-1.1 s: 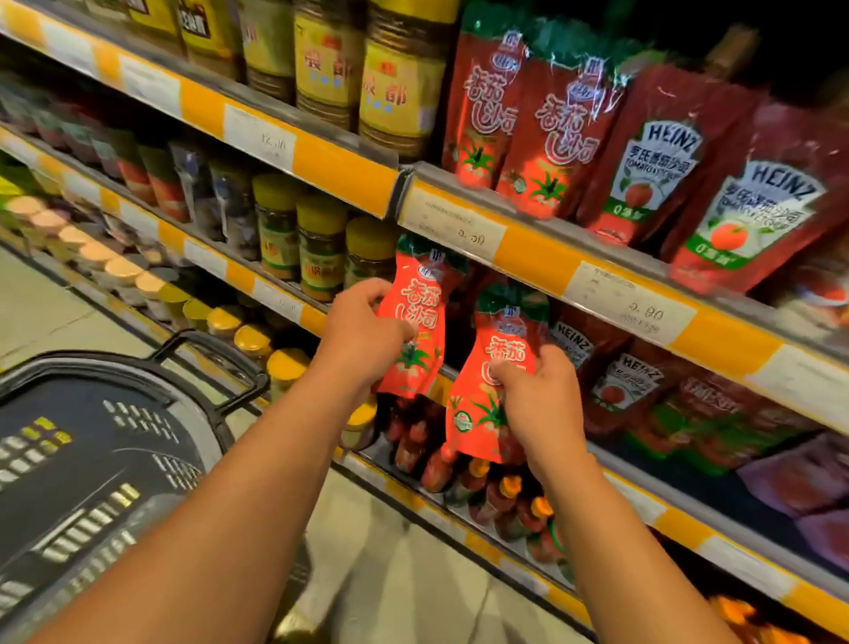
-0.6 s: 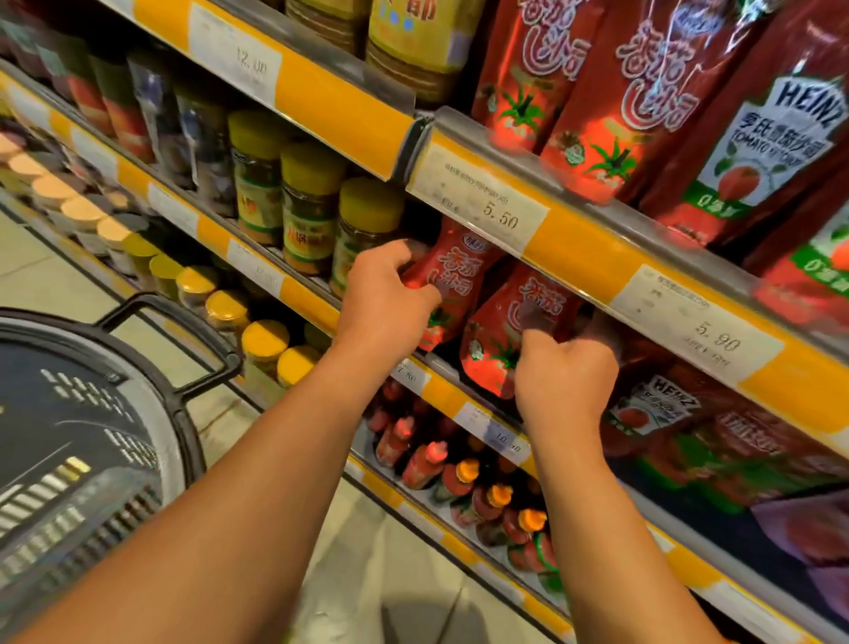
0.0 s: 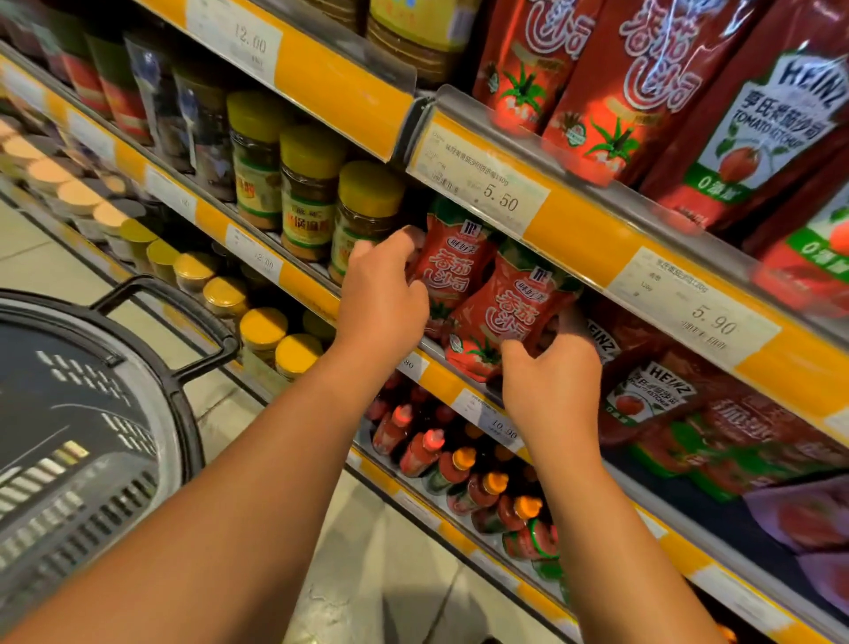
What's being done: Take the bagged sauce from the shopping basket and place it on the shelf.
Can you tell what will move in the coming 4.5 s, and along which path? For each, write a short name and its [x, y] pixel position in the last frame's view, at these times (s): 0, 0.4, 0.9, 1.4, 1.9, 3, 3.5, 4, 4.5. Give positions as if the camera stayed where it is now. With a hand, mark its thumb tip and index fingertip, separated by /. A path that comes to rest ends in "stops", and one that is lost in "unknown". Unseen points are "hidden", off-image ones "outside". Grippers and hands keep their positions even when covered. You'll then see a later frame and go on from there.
small red tomato sauce pouch with green top: [448, 270] [452, 265] [456, 254] stops
left hand: [416, 275]/[423, 253] [414, 276]/[431, 246] [425, 279]/[432, 231] [442, 330]/[438, 316] [446, 324]/[441, 303] [466, 332]/[447, 306] [508, 369]/[509, 346] [578, 371]/[545, 382] [590, 372]/[548, 382]
right hand: [514, 333]/[534, 357] [508, 332]/[542, 377] [496, 330]/[510, 338] [463, 374]/[466, 352] [457, 355]/[471, 344] [457, 382]/[480, 339] [561, 406]/[556, 421] [643, 424]/[654, 456] [656, 430]/[660, 425]

